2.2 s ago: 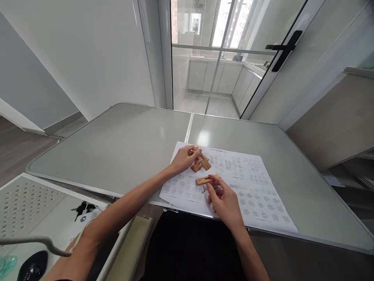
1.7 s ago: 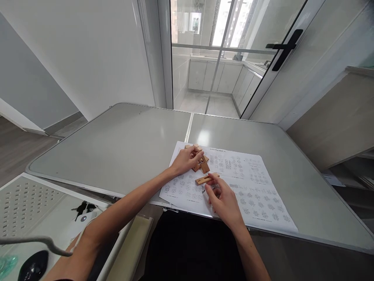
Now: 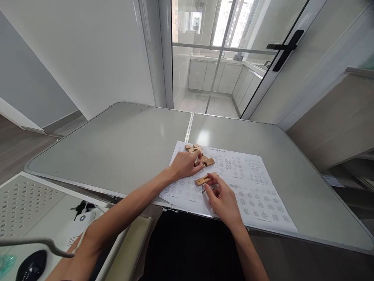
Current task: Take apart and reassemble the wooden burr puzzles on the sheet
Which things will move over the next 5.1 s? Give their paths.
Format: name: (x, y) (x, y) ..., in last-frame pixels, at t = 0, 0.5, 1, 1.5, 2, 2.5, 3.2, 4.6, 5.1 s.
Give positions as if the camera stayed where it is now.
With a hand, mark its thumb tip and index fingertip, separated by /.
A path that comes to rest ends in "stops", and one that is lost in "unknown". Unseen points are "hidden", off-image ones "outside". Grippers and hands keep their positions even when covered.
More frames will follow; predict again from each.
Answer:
flat wooden slat with closed slot: (203, 180) (203, 180) (202, 179) (204, 171) (203, 172) (202, 168) stops
left hand: (201, 162)/(199, 160) (199, 161)/(199, 158) (207, 168)/(206, 166) (206, 183)/(218, 166) (206, 177)/(215, 164) (195, 154)/(195, 144) (195, 149)/(190, 141) (205, 200)/(207, 177) (209, 197)/(208, 175)
right hand: (207, 184)/(206, 175) (206, 183)/(206, 174) (207, 183)/(207, 174) (208, 183)/(208, 178) (208, 184)/(208, 177) (208, 184)/(207, 180) (208, 183)/(205, 181) (225, 190)/(219, 186) (224, 193)/(218, 189)

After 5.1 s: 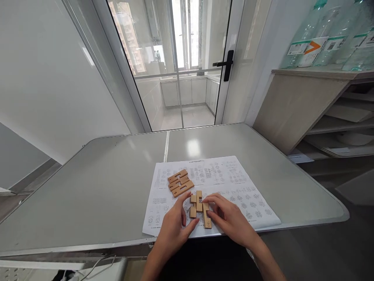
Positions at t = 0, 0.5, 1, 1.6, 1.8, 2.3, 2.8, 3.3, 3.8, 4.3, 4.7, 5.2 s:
thick notched wooden block: (193, 206) (193, 209) (193, 211) (194, 212) (187, 205) (185, 206) (189, 208) (186, 206) (188, 215) stops
thick notched wooden block: (199, 201) (199, 201) (199, 201) (199, 201) (199, 201) (199, 201) (199, 201) (200, 204) (194, 208) (194, 212) stops
thick notched wooden block marked 3: (207, 215) (208, 208) (208, 198) (207, 203) (208, 202) (208, 203) (208, 204) (209, 203) (209, 204) (209, 206) (209, 207) (207, 209)
left hand: (196, 219)/(191, 194) (198, 222)/(190, 197) (199, 223)/(189, 197) (200, 225)/(190, 198) (189, 211)/(184, 196) (192, 217)/(181, 194) (193, 217)/(186, 196) (200, 220)/(203, 204) (199, 219)/(195, 213) (200, 222)/(194, 203) (200, 222)/(194, 201) (201, 224)/(192, 203)
right hand: (208, 210)/(203, 206) (208, 206)/(202, 199) (212, 200)/(210, 209) (210, 204)/(207, 202) (211, 203)/(208, 200) (211, 204)/(208, 201) (211, 205)/(209, 201) (215, 202)/(213, 198) (214, 202)/(212, 199) (212, 206)/(211, 200) (211, 207)/(211, 201) (211, 208)/(210, 204)

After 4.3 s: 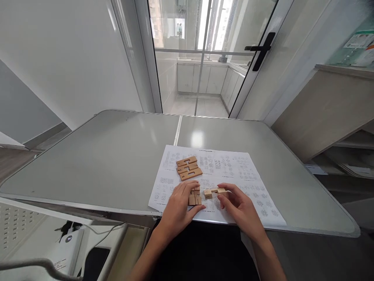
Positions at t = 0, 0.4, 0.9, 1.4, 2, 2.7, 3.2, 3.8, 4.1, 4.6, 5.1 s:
thick notched wooden block marked 3: (214, 193) (214, 193) (213, 195) (210, 190) (202, 194) (201, 194) (202, 193) (198, 196) (198, 196) (200, 196) (198, 194)
right hand: (219, 194)/(217, 188) (218, 194)/(217, 188) (218, 195)/(215, 191) (216, 192)/(213, 192) (204, 197)/(205, 200) (203, 195)/(203, 198) (204, 196)/(203, 199) (205, 193)/(208, 203) (205, 192)/(208, 203) (205, 190)/(203, 192) (204, 196)/(201, 192)

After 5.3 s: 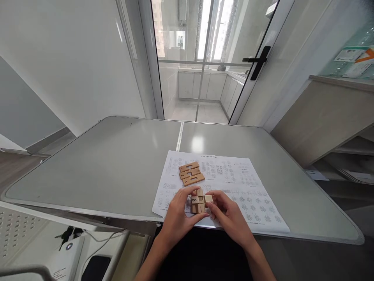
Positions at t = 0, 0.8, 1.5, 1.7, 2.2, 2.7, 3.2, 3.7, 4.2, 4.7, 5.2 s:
thick notched wooden block: (195, 205) (194, 206) (195, 206) (195, 206) (196, 206) (189, 187) (191, 187) (194, 188) (197, 192) (199, 194) (199, 195)
thick notched wooden block: (201, 205) (202, 209) (203, 211) (203, 211) (203, 211) (194, 198) (195, 201) (198, 203) (199, 206) stops
thick notched wooden block marked 3: (202, 199) (203, 203) (207, 199) (208, 200) (207, 199) (192, 190) (193, 191) (196, 193) (201, 196) stops
left hand: (206, 215)/(199, 190) (208, 218)/(202, 193) (209, 221)/(205, 194) (209, 221)/(206, 196) (210, 221)/(205, 199) (200, 203)/(187, 185) (201, 204)/(188, 185) (203, 208)/(191, 186) (203, 212)/(195, 189) (206, 214)/(200, 191) (207, 214)/(200, 191)
right hand: (208, 202)/(205, 198) (210, 205)/(206, 201) (209, 200)/(209, 204) (209, 201)/(210, 207) (210, 200)/(211, 210) (205, 203)/(204, 204) (199, 211)/(198, 205) (208, 206)/(206, 198) (209, 205)/(208, 196) (210, 203)/(210, 196) (210, 201)/(211, 196)

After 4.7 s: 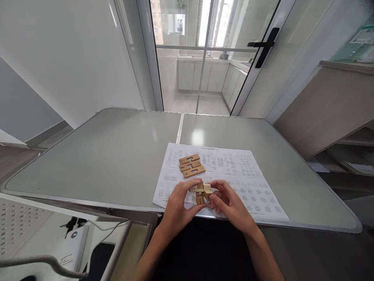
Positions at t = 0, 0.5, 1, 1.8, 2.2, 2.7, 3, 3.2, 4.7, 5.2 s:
thick notched wooden block: (199, 186) (198, 186) (198, 186) (197, 189) (197, 189) (200, 189) (203, 190) (203, 191) (205, 189) (237, 154)
thick notched wooden block: (200, 198) (200, 198) (200, 198) (199, 201) (199, 201) (204, 202) (206, 203) (206, 204) (206, 204) (239, 164)
thick notched wooden block marked 3: (203, 189) (203, 189) (204, 189) (204, 191) (204, 191) (205, 191) (207, 192) (207, 193) (205, 197) (236, 159)
left hand: (205, 205)/(200, 182) (207, 205)/(200, 183) (207, 205)/(200, 185) (199, 191)/(200, 182) (199, 192)/(201, 183) (209, 208)/(204, 183) (212, 209)/(208, 185) (212, 212)/(207, 186) (208, 210)/(205, 183) (203, 207)/(207, 187)
right hand: (209, 194)/(209, 188) (210, 193)/(211, 188) (210, 193)/(212, 188) (206, 198)/(206, 188) (206, 198)/(206, 189) (211, 193)/(208, 188) (210, 195)/(207, 189) (212, 191)/(207, 191) (212, 188)/(213, 202) (243, 153)/(243, 163)

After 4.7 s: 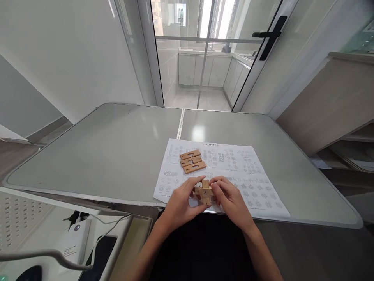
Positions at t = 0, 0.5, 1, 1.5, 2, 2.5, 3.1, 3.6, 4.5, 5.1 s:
flat wooden slat with closed slot: (195, 167) (195, 167) (195, 167) (195, 167) (195, 167) (195, 168) (200, 152) (207, 142) (207, 143) (206, 140)
flat notched wooden slat: (191, 161) (191, 161) (191, 161) (191, 161) (191, 161) (191, 161) (191, 161) (191, 161) (195, 159) (201, 147)
flat notched wooden slat: (190, 155) (190, 155) (190, 155) (193, 153) (192, 152) (187, 143) (186, 139) (193, 146) (194, 149) hidden
thick notched wooden block: (205, 185) (238, 150) (244, 143) (243, 143) (246, 143) stops
thick notched wooden block: (206, 199) (239, 159) (244, 150) (243, 150) (246, 151) stops
thick notched wooden block marked 3: (205, 192) (237, 155) (243, 146) (242, 146) (247, 147) stops
left hand: (208, 205)/(205, 179) (203, 202)/(207, 183) (207, 196)/(210, 184) (195, 148)/(188, 150) (195, 149)/(184, 155) (186, 139)/(187, 146) (185, 139)/(189, 136) (190, 145)/(193, 144) (202, 162)/(191, 162) (202, 150)/(199, 151)
right hand: (212, 184)/(213, 197) (244, 149)/(244, 159) (250, 139)/(250, 148) (251, 140)/(250, 144) (205, 154)/(204, 156) (197, 173)/(196, 167) (201, 154)/(204, 156) (209, 142)/(208, 148) (209, 141)/(210, 149) (212, 140)/(205, 146)

